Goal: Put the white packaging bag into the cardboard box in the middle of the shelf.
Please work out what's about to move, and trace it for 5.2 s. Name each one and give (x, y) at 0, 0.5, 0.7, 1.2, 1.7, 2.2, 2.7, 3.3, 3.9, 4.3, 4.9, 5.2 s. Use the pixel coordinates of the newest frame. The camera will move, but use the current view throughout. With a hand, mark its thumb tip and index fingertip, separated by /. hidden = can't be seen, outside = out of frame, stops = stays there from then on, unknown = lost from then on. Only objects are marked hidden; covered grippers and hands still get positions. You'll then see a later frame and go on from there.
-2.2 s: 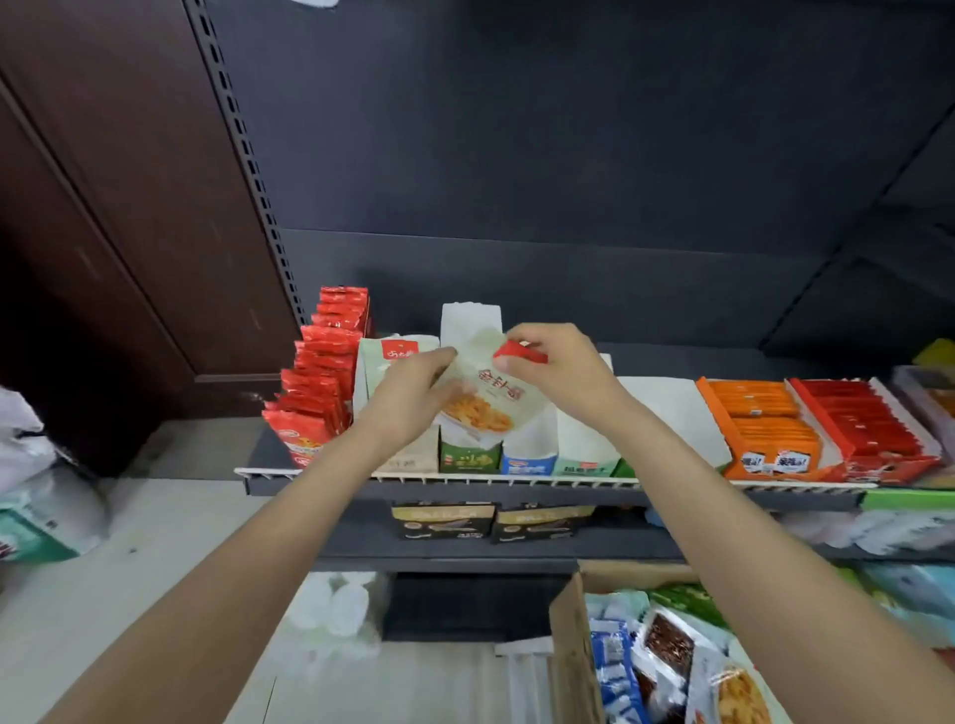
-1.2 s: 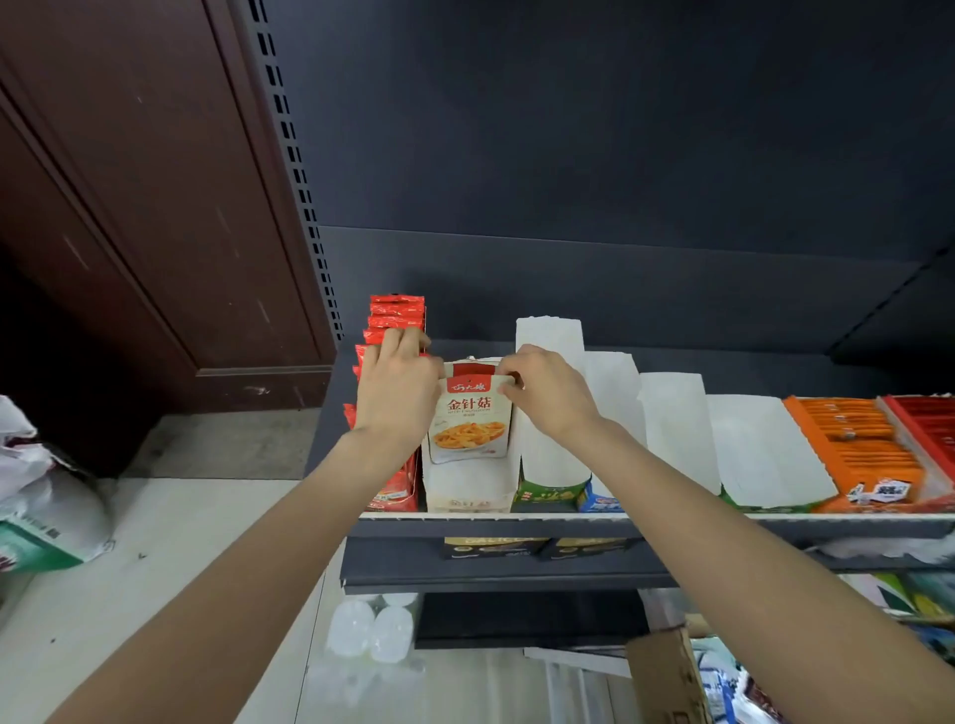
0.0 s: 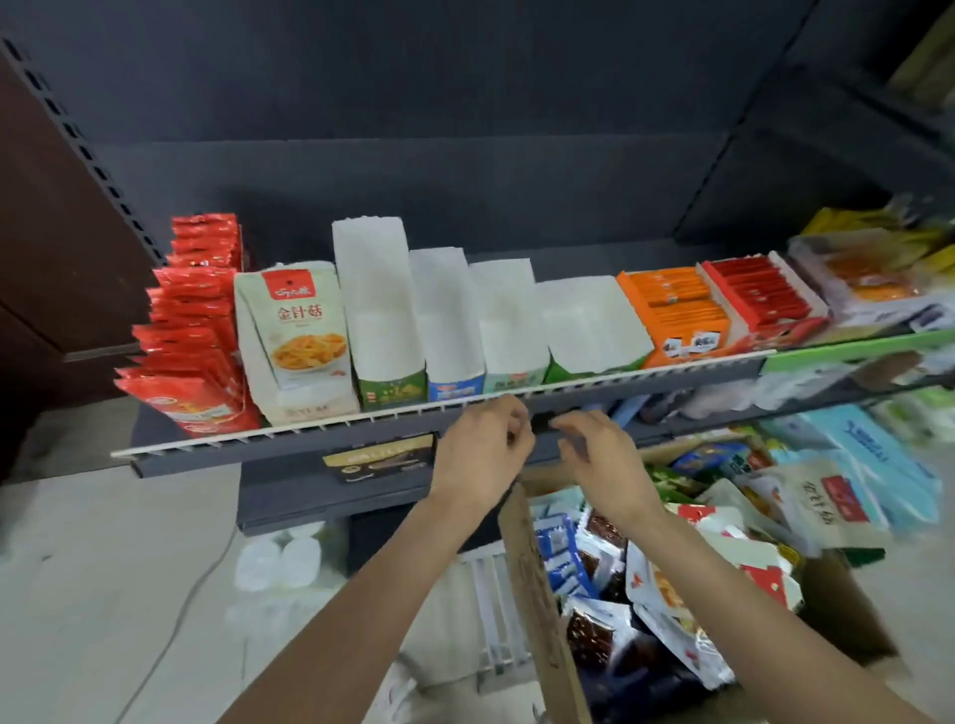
white enoki snack pouches: hidden (658, 554) (652, 551) (674, 529) (692, 444) (602, 428) (425, 365) (311, 309) (317, 347) (337, 348) (287, 327) (287, 327)
left hand: (525, 422)/(525, 411) (643, 568)/(622, 566) (652, 573)/(616, 559) (703, 487)/(707, 492) (670, 448)/(658, 446) (569, 467)/(564, 468) (413, 387)/(392, 364) (249, 262)/(237, 197) (248, 273)/(265, 257) (294, 288)/(304, 267) (575, 454)/(580, 439) (645, 558)/(620, 509)
right hand: (562, 441)/(548, 423) (692, 603)/(685, 522) (691, 601)/(686, 521) (826, 517)/(827, 434) (879, 468)/(876, 466) (701, 455)/(691, 427) (438, 365)/(435, 347) (325, 287)/(322, 280) (314, 290)/(314, 278) (331, 293)/(323, 278) (613, 467)/(599, 461) (685, 553)/(683, 494)

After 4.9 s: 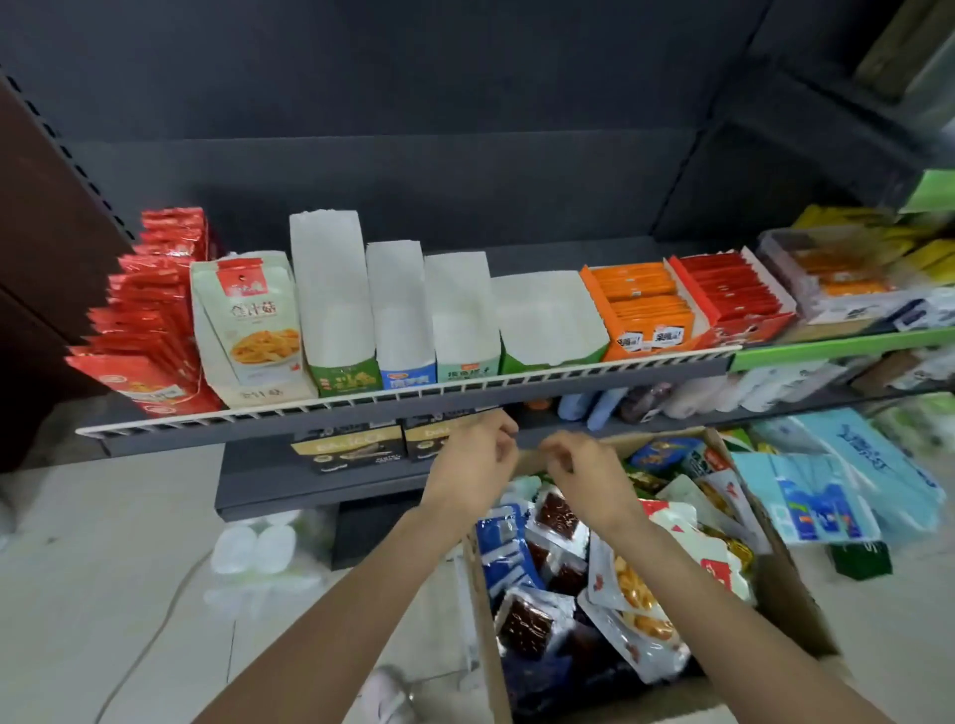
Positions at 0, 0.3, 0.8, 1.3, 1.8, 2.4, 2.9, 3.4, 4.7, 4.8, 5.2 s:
white enoki snack pouch: hidden hidden hidden hidden (605, 490) (537, 416) (283, 314) (270, 357) (238, 352) hidden hidden
white enoki snack pouch: (645, 575) (648, 572) (664, 546) (663, 526) (717, 515) (611, 487) (380, 353) (277, 311) (248, 314) (253, 324) (254, 326)
left hand: (508, 440)/(517, 426) (586, 548)/(568, 500) (568, 590)/(568, 520) (609, 543)/(581, 513) (599, 501)/(585, 494) (503, 426)/(505, 399) (264, 329)/(258, 308) (249, 321)/(249, 295) (202, 273)/(211, 266) (206, 285)/(212, 280) (209, 273)/(224, 251)
right hand: (551, 455)/(540, 450) (630, 545)/(634, 487) (647, 560)/(652, 489) (671, 538)/(674, 492) (700, 481)/(718, 452) (565, 427)/(552, 409) (397, 344)/(392, 331) (289, 234)/(267, 239) (263, 276)/(258, 265) (260, 283)/(255, 268) (263, 277)/(258, 260)

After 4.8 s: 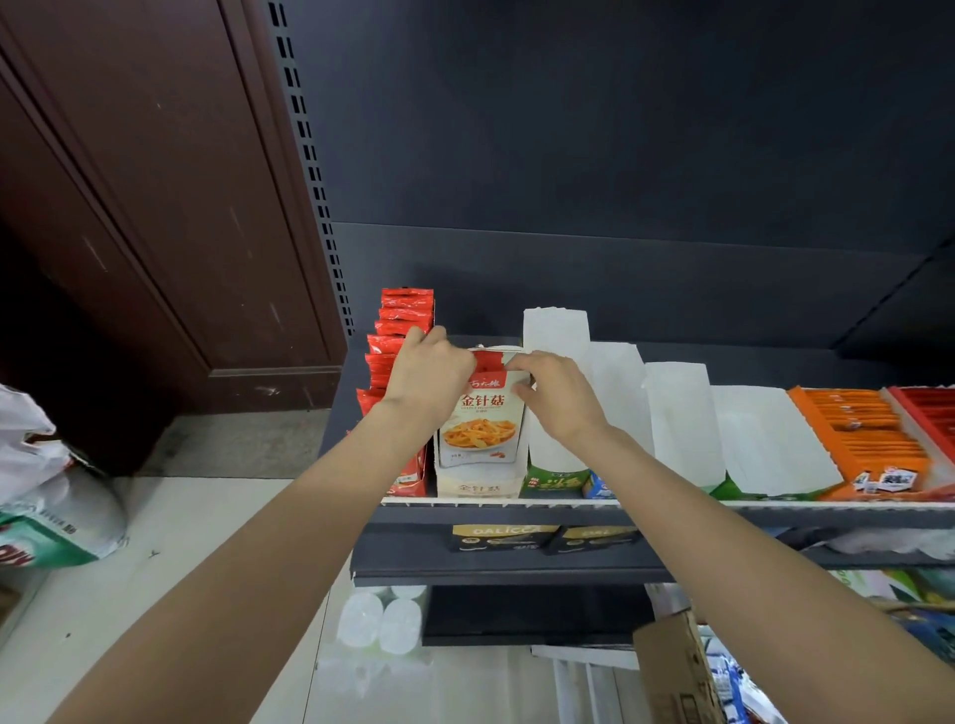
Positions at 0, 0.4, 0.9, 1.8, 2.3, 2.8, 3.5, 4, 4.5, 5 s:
white enoki snack pouches: hidden hidden hidden outside outside outside (637, 498) (504, 406) (483, 388) (482, 430)
left hand: (455, 374)/(458, 368) (469, 367)/(479, 344) (622, 507)/(614, 504) outside/(794, 703) outside (871, 681)/(870, 685) (644, 519)/(639, 513) (485, 371)/(495, 360) (454, 354)/(458, 353) (449, 382)/(460, 375)
right hand: (510, 380)/(500, 362) (519, 377)/(511, 357) (660, 521)/(636, 503) outside outside outside (710, 488)/(691, 465) (532, 368)/(523, 373) (505, 355)/(495, 347) (500, 385)/(491, 374)

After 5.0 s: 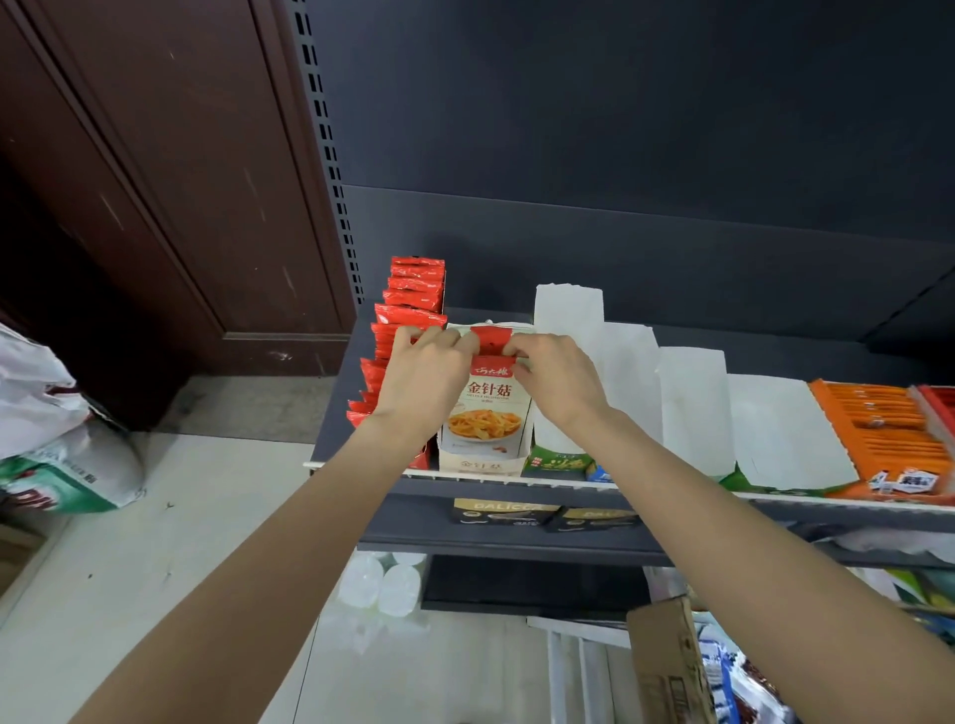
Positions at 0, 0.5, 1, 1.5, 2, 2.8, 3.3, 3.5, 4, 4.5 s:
white enoki snack pouches: hidden hidden outside outside outside outside (863, 594) (689, 477) (503, 367) (487, 404)
left hand: (455, 356)/(466, 349) (489, 369)/(489, 357) (703, 556)/(698, 542) outside/(808, 712) outside (817, 696)/(817, 690) (751, 536)/(757, 506) (624, 446)/(621, 421) (463, 333)/(462, 299) (455, 355)/(463, 355)
right hand: (507, 361)/(498, 350) (531, 356)/(522, 335) (744, 579)/(726, 563) outside/(912, 693) outside/(906, 687) outside (874, 537)/(846, 528) (693, 469)/(690, 435) (527, 366)/(522, 353) (512, 368)/(506, 346)

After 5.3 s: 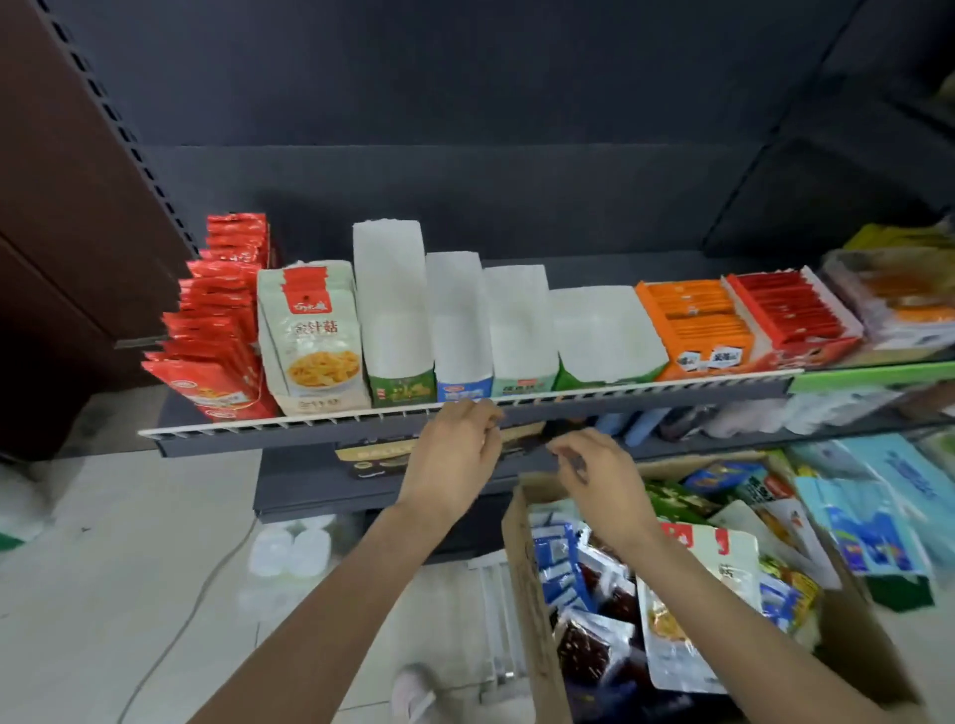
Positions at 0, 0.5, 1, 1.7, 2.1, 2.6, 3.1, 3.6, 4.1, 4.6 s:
white enoki snack pouches: (698, 605) (686, 601) (667, 586) (612, 569) (617, 537) (507, 391) (327, 295) (317, 331) (317, 353) (315, 340)
left hand: (491, 421)/(500, 407) (647, 588)/(622, 552) (655, 571)/(643, 588) (592, 553)/(576, 540) (600, 527)/(589, 505) (480, 375)/(464, 352) (275, 279)/(271, 269) (261, 290)/(264, 268) (267, 307)/(281, 287) (449, 411)/(454, 397)
right hand: (563, 460)/(547, 447) (718, 576)/(720, 519) (729, 560)/(728, 529) (688, 549)/(671, 525) (688, 484)/(696, 502) (558, 339)/(527, 349) (344, 298)/(336, 291) (330, 321)/(334, 305) (317, 304)/(308, 288) (487, 398)/(473, 390)

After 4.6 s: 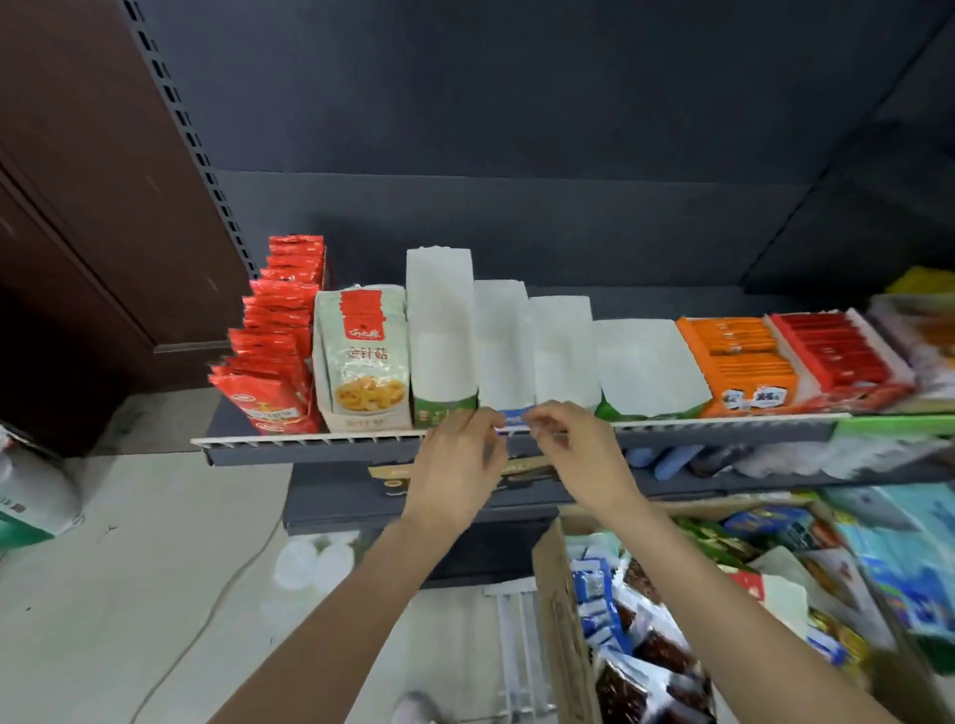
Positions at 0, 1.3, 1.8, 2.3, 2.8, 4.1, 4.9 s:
white enoki snack pouches: (768, 605) (757, 624) (744, 604) (724, 530) (475, 378) (353, 368) (418, 388)
left hand: (497, 438)/(503, 424) (728, 594)/(717, 605) (709, 570)/(696, 584) (670, 504)/(665, 499) (435, 369)/(431, 386) (334, 339)/(339, 324) (754, 578)/(739, 536)
right hand: (535, 428)/(520, 418) (795, 610)/(789, 591) (780, 573)/(796, 587) (780, 456)/(757, 465) (483, 378)/(477, 360) (381, 323)/(376, 310) (808, 576)/(786, 534)

